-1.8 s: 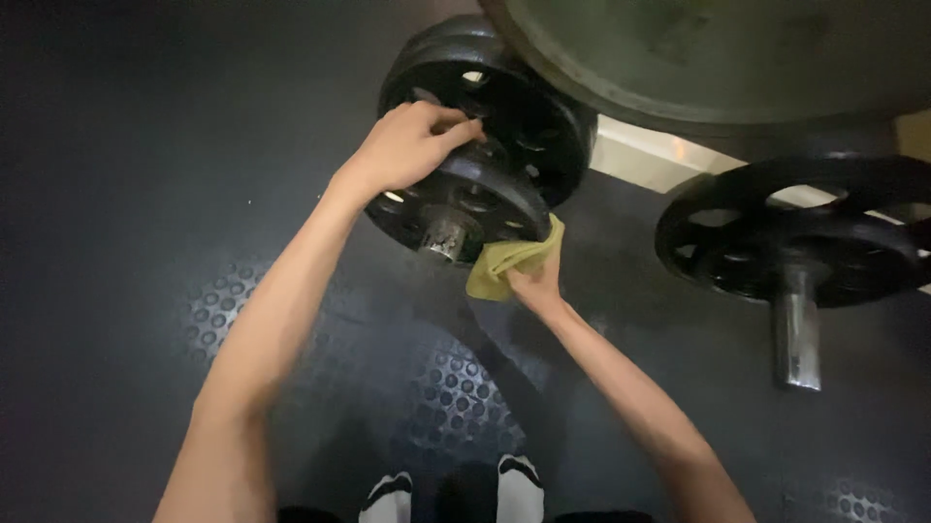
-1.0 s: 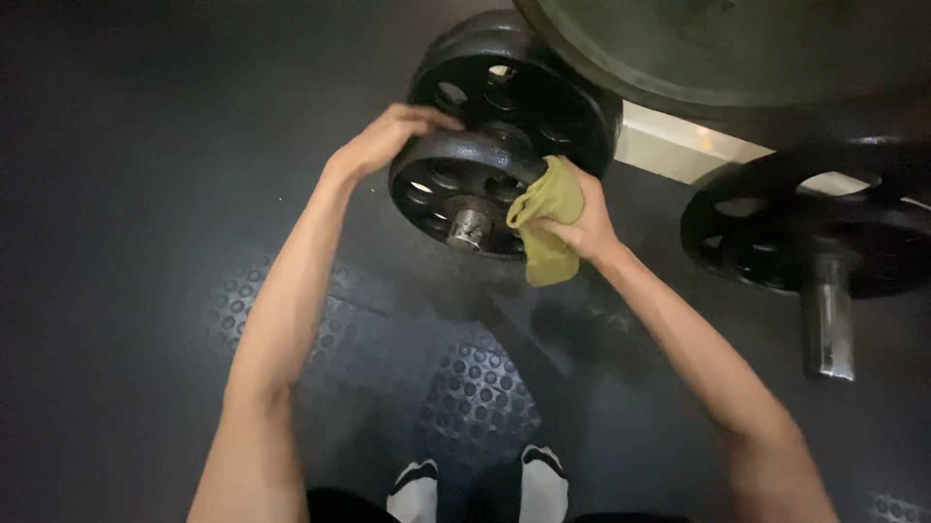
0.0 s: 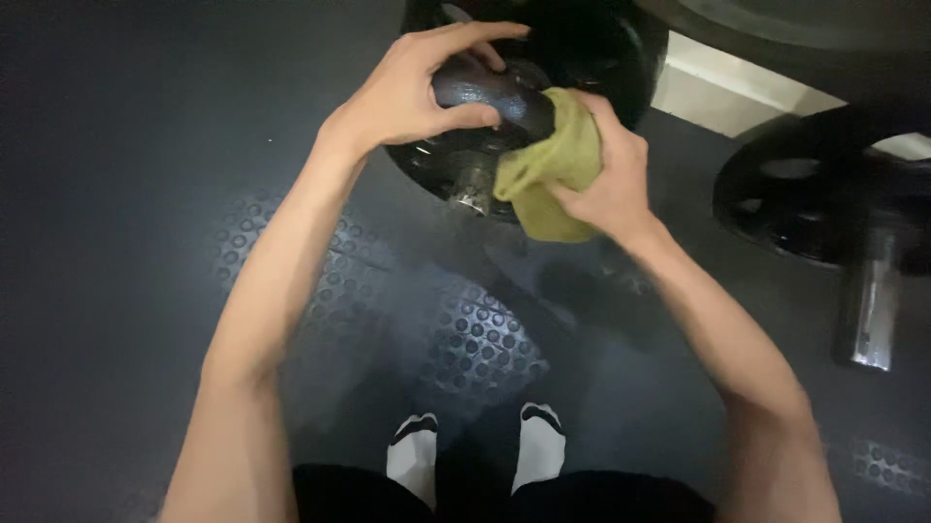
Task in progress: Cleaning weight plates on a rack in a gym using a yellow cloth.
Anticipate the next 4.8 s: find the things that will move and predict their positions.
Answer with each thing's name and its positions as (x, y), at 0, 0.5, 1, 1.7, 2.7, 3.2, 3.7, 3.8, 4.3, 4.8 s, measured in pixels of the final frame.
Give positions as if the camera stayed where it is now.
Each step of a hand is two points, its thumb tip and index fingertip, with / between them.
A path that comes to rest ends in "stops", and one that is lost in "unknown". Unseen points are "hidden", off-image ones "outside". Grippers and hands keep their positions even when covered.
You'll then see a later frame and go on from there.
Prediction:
yellow cloth: (553, 164) (557, 168) (537, 160) (557, 166) (551, 189) (559, 184) (561, 185) (560, 183) (537, 147) (539, 152)
small black weight plate: (480, 142) (478, 142) (475, 149) (483, 148) (466, 166) (470, 161) (475, 165) (474, 163) stops
left hand: (493, 114)/(517, 31) (503, 107)/(512, 49) (502, 107)/(503, 71) (504, 105)/(514, 56) (538, 158)/(555, 111) (540, 156)/(559, 104) (544, 153)/(561, 102) (544, 154)/(560, 102) (536, 98)/(566, 59) (529, 36)/(540, 62)
right hand: (535, 173)/(559, 93) (531, 166)/(557, 98) (512, 176)/(557, 75) (535, 162)/(554, 86) unknown

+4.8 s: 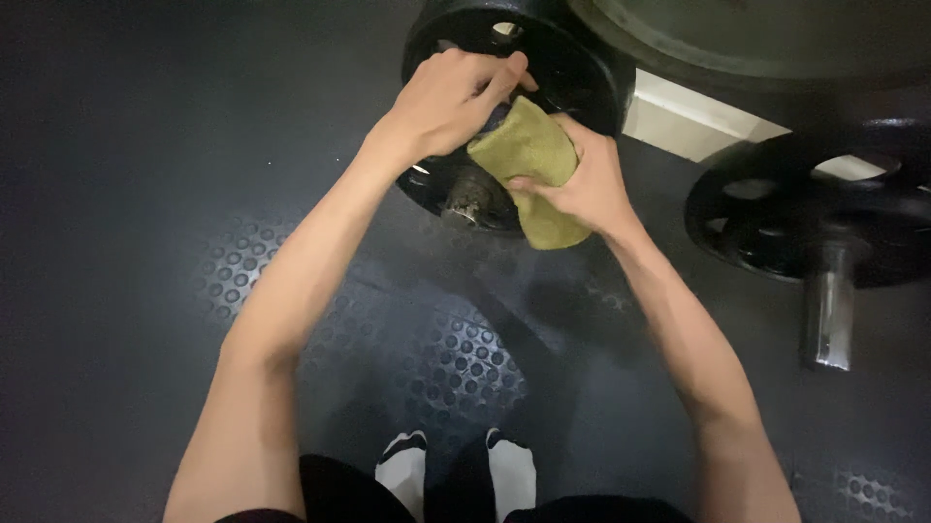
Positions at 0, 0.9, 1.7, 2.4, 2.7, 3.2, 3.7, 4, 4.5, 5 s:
yellow cloth: (531, 164) (522, 158) (524, 170) (548, 187) (547, 193) (548, 187) (511, 168) (508, 165) (537, 178) (549, 189)
left hand: (522, 61)/(531, 86) (529, 73)/(519, 87) (514, 61)/(522, 91) (517, 81)/(476, 122) (462, 72)/(454, 120) (436, 67)/(444, 108) (504, 90)/(498, 83) (502, 93)/(492, 90) stops
right hand: (511, 184)/(527, 127) (477, 186)/(529, 113) (497, 160)/(524, 112) (523, 197)/(584, 139) (520, 208)/(585, 147) (535, 198)/(599, 143) (498, 167)/(527, 110) (499, 160)/(519, 113) (526, 184)/(538, 113) (532, 194)/(550, 102)

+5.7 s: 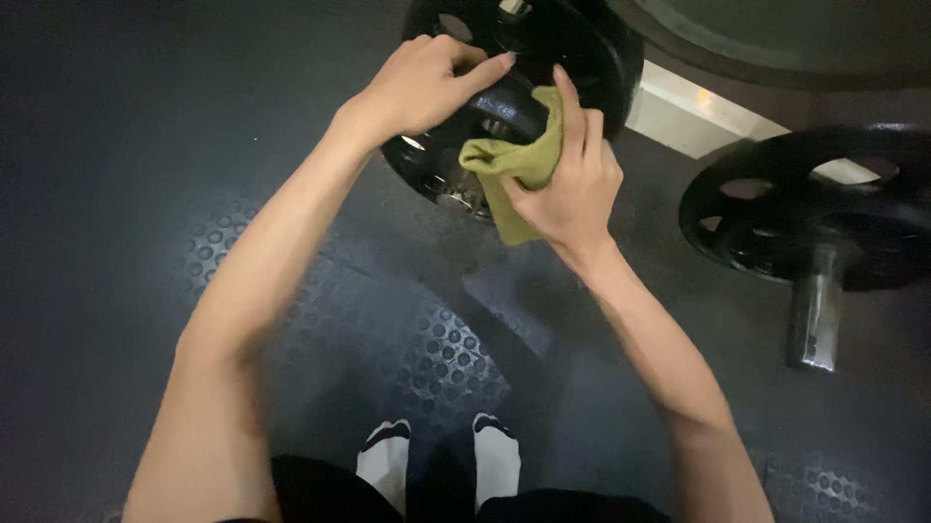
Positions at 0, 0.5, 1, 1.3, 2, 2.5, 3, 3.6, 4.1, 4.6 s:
yellow cloth: (518, 160) (528, 167) (529, 169) (554, 182) (549, 175) (541, 207) (525, 209) (563, 185) (534, 154) (555, 193)
small black weight plate: (471, 147) (469, 145) (474, 144) (477, 144) (481, 148) (491, 148) (490, 149) (480, 146) stops
left hand: (507, 65)/(488, 76) (504, 65)/(489, 74) (502, 63)/(488, 75) (501, 60)/(490, 75) (499, 65)/(492, 79) (495, 53)/(492, 73) (483, 47)/(485, 72) (455, 49)/(478, 72) (540, 76)/(521, 80) (458, 46)/(460, 86)
right hand: (497, 170)/(559, 78) (511, 172)/(565, 83) (538, 164)/(549, 117) (536, 189)/(541, 107) (518, 181)/(590, 141) (518, 213)/(583, 160) (516, 217)/(525, 177) (534, 190)/(573, 148) (505, 166)/(568, 75) (530, 189)/(595, 137)

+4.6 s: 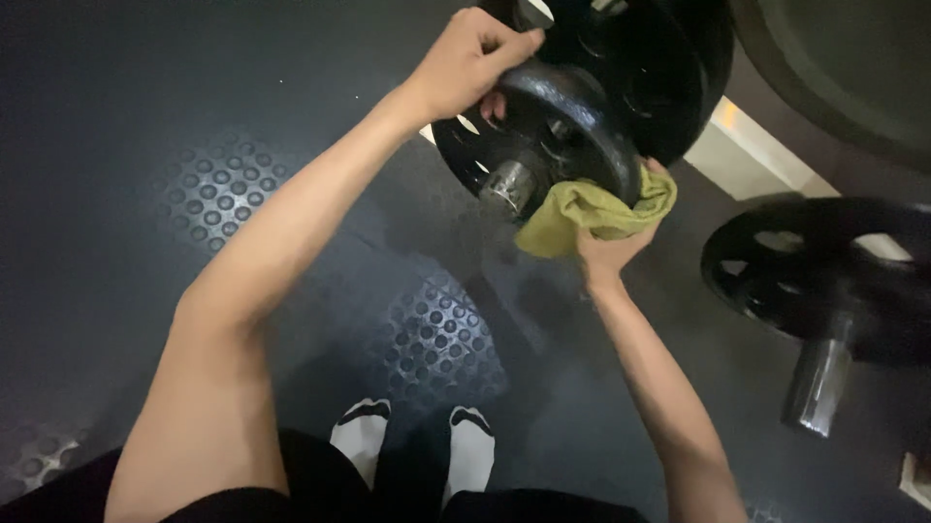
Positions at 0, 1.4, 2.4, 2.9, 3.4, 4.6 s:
yellow cloth: (594, 212) (567, 153) (604, 181) (581, 183) (592, 185) (593, 185)
left hand: (537, 40)/(526, 83) (626, 63)/(601, 66) (608, 58)/(589, 67) (608, 58)/(588, 65) (604, 58)/(584, 73) (491, 85)/(493, 93)
right hand: (568, 203)/(650, 164) (552, 165)/(625, 62) (562, 197)/(622, 100) (557, 184)/(627, 120) (576, 179)/(601, 128) (569, 181)/(638, 137)

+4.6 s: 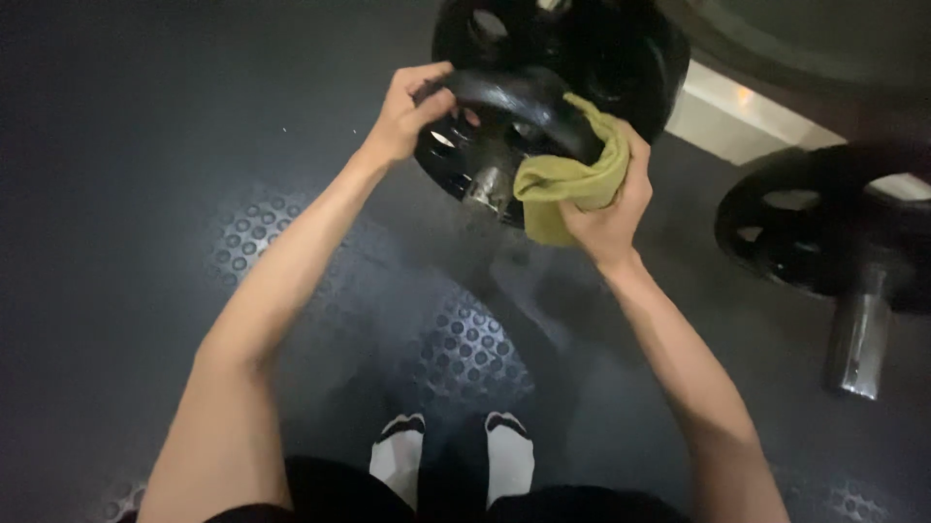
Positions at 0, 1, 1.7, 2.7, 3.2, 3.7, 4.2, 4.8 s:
yellow cloth: (572, 174) (536, 164) (570, 190) (540, 193) (551, 205) (547, 220) (546, 198) (600, 173)
left hand: (454, 97)/(462, 104) (545, 83)/(523, 84) (544, 77)/(520, 87) (484, 114)/(453, 87) (421, 106)/(439, 114) (409, 122)/(419, 125) (442, 102)/(428, 71) (501, 93)/(484, 65)
right hand: (548, 175)/(607, 120) (523, 176)/(565, 96) (549, 207)/(563, 186) (483, 208)/(492, 153) (494, 213)/(517, 164) (497, 232)/(523, 186) (495, 204)/(523, 161) (538, 179)/(565, 117)

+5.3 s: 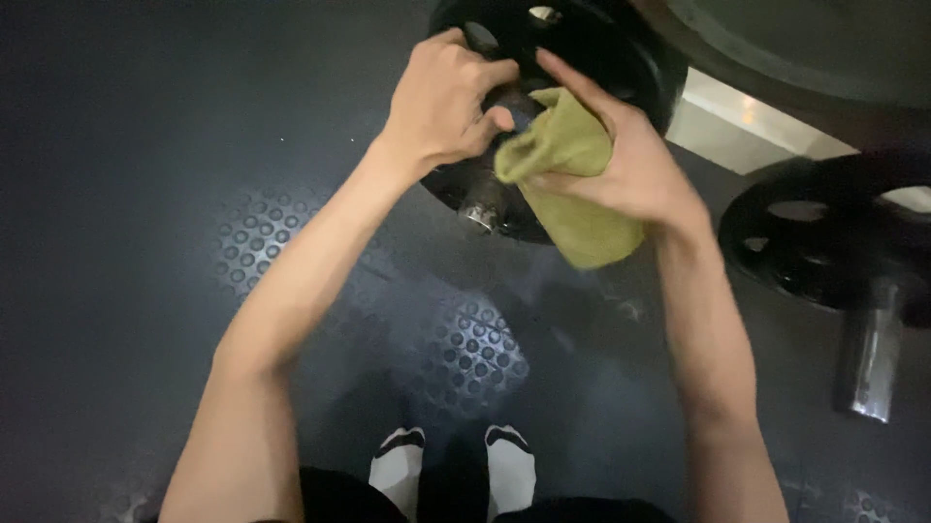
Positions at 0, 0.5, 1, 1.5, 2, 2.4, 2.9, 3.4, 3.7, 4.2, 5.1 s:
yellow cloth: (572, 167) (564, 171) (574, 191) (569, 191) (537, 149) (597, 172) (580, 164) (608, 161) (651, 187) (688, 262) (696, 272)
left hand: (528, 115)/(506, 84) (540, 111)/(509, 83) (544, 108)/(501, 93) (549, 103)/(510, 87) (521, 82)/(497, 90) (534, 100)/(503, 91) (526, 94)/(501, 87) (517, 83)/(494, 81) (593, 229)/(610, 149) (647, 285)/(676, 217) (653, 262)/(664, 220)
right hand: (546, 177)/(553, 53) (554, 194)/(527, 76) (552, 190)/(562, 88) (558, 180)/(593, 130) (530, 156)/(556, 46) (608, 156)/(623, 104) (555, 169)/(587, 95) (635, 149)/(626, 131) (716, 189)/(680, 173) (775, 258)/(723, 222) (757, 257)/(782, 233)

